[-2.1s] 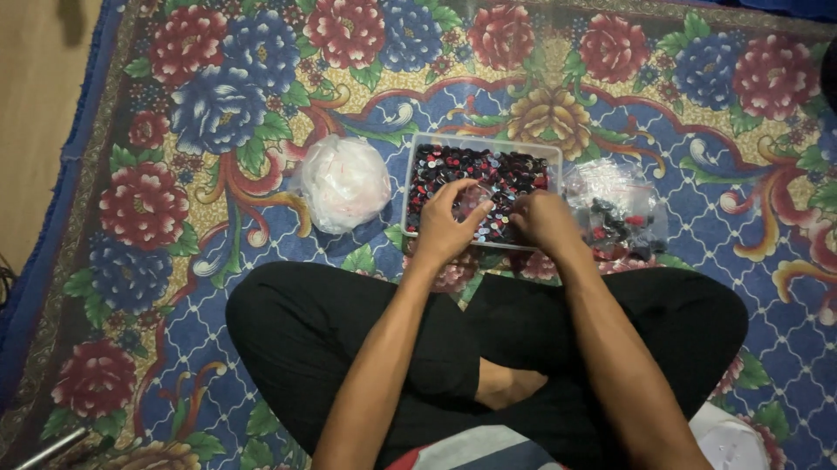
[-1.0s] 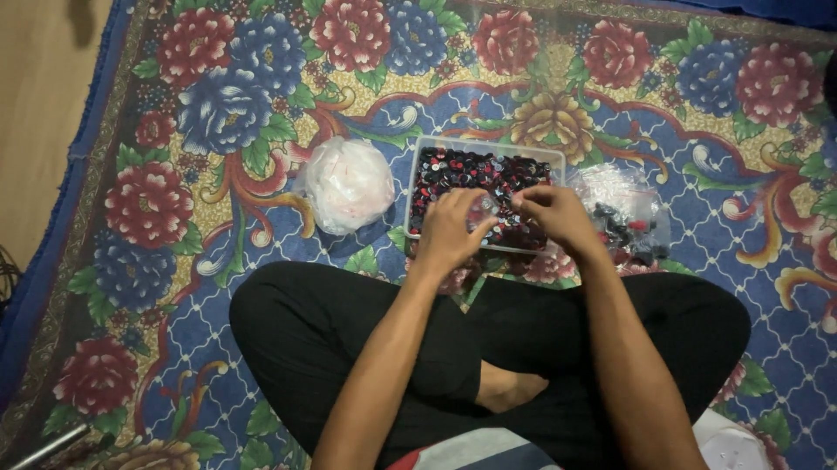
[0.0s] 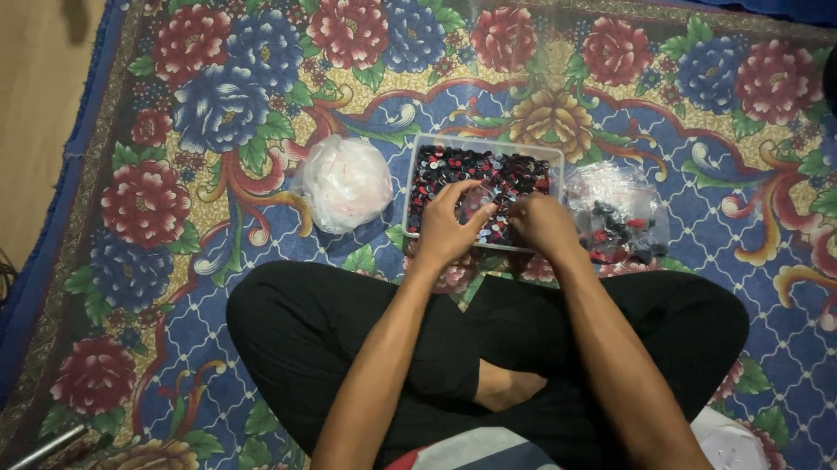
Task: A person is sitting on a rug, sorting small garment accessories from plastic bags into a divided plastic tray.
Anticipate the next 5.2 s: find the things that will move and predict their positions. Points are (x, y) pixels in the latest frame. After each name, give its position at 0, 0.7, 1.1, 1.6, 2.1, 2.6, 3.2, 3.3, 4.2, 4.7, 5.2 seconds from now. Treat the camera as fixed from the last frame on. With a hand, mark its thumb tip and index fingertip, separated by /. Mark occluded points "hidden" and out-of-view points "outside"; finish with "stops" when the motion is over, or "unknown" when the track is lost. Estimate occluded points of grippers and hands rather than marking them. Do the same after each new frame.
left hand: (493, 211)/(480, 185) (494, 225)/(488, 193) (492, 223)/(486, 193) (489, 208)/(476, 186) (489, 218)/(482, 190) (487, 224)/(484, 195) (480, 201)/(467, 183) (479, 200)/(465, 182) (488, 212)/(478, 186) (490, 220)/(483, 188) (488, 208)/(477, 183)
right hand: (516, 222)/(511, 217) (504, 202)/(508, 193) (505, 201)/(506, 194) (508, 209)/(503, 198) (503, 196)/(507, 189) (491, 205)/(492, 198) (545, 178)/(542, 172) (540, 184)/(537, 177) (513, 215)/(511, 208) (499, 203)/(496, 192) (534, 190)/(534, 184)

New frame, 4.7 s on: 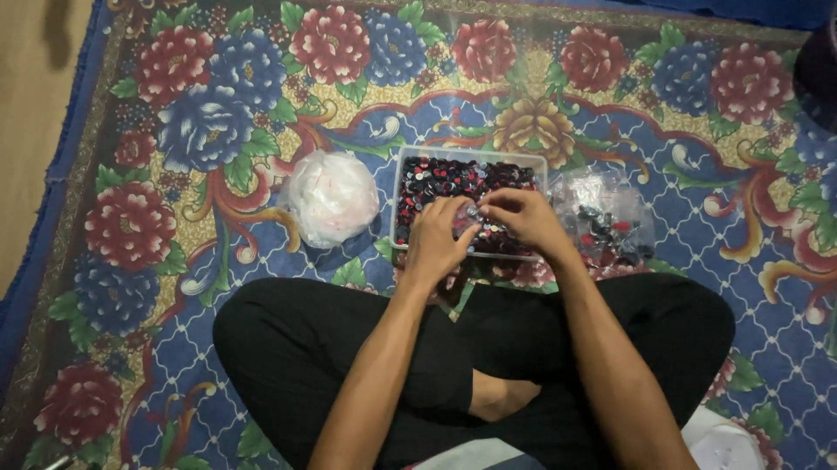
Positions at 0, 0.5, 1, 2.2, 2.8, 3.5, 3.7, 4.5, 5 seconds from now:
small clear zip bag: (467, 218) (461, 213) (462, 213) (471, 213) (474, 217) (475, 218) (476, 217) (565, 210) (641, 232)
left hand: (477, 232)/(469, 201) (475, 221)/(463, 197) (478, 222)/(463, 197) (480, 224)/(471, 196) (474, 213)/(468, 201) (467, 205)/(469, 204) (471, 203)/(474, 202) (431, 193)/(435, 195) (336, 197)/(320, 198)
right hand: (485, 216)/(481, 205) (519, 201)/(518, 195) (510, 224)/(510, 214) (491, 205)/(488, 197) (484, 211)/(484, 204) (485, 211)/(484, 205) (488, 211)/(487, 204) (570, 190)/(573, 181) (654, 224)/(648, 219)

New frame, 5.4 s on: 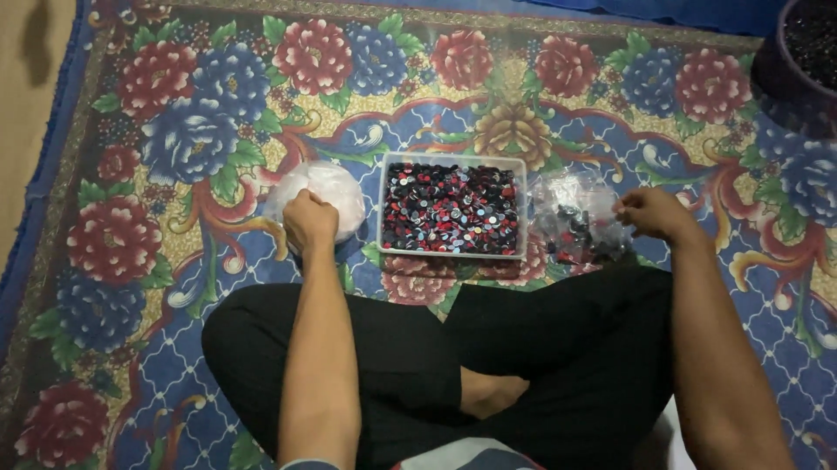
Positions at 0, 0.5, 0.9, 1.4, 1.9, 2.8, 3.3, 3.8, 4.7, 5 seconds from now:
small clear zip bag: hidden (294, 184) (329, 164) (456, 198) (458, 213) (459, 221) stops
left hand: (316, 203)/(317, 205) (297, 194)/(299, 193) (321, 165)/(320, 154) (442, 205)/(443, 199) (448, 213)/(451, 210) (464, 238)/(461, 200) (469, 234)/(468, 205) (473, 233)/(467, 201) (470, 232)/(469, 205) (465, 229)/(463, 202)
right hand: (625, 218)/(615, 213) (627, 211)/(625, 202) (596, 181)/(597, 164) (479, 199)/(470, 186) (474, 209)/(466, 202) (470, 223)/(465, 214) (471, 226)/(467, 217) (468, 216)/(466, 215) (472, 224)/(470, 217) (476, 214)/(473, 207)

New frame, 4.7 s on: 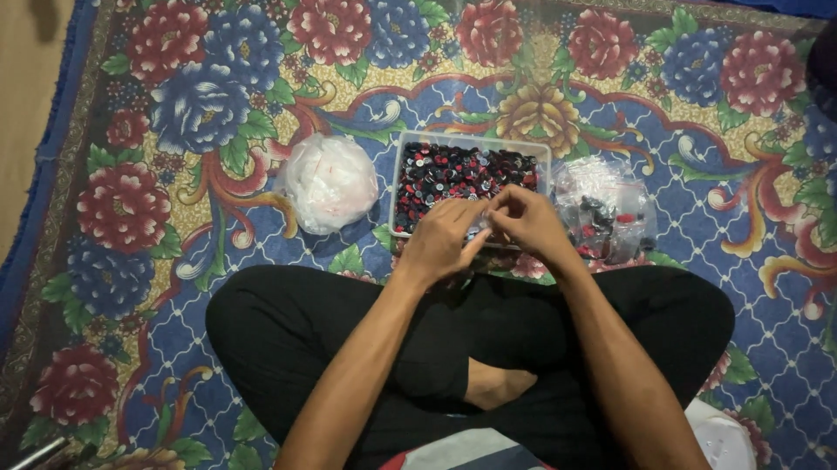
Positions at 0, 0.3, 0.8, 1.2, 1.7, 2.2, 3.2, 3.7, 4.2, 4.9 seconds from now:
small clear zip bag: (479, 222) (477, 219) (462, 208) (466, 209) (470, 209) (472, 214) (441, 195) (443, 196) (469, 219) (457, 205)
left hand: (488, 232)/(489, 203) (483, 229)/(483, 199) (477, 213)/(468, 188) (478, 219)/(474, 191) (475, 220)/(473, 194) (475, 225)/(476, 196) (455, 192)/(447, 177) (457, 198)/(448, 181) (475, 231)/(474, 203) (469, 212)/(461, 191)
right hand: (490, 221)/(489, 213) (496, 211)/(494, 203) (514, 223)/(512, 220) (514, 225)/(511, 222) (492, 208)/(489, 195) (484, 211)/(483, 202) (514, 215)/(514, 212) (514, 211)/(511, 203) (484, 215)/(482, 201) (515, 197)/(509, 189)

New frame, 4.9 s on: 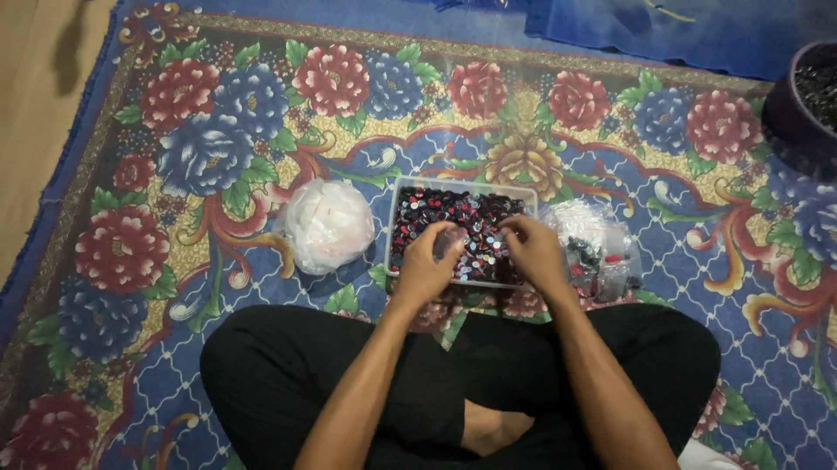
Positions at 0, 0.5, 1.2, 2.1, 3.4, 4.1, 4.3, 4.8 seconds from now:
right hand: (505, 235)/(499, 227) (502, 246)/(499, 239) (495, 251)/(493, 245) (493, 241)/(490, 231) (485, 250)/(481, 244) (486, 246)/(486, 242) stops

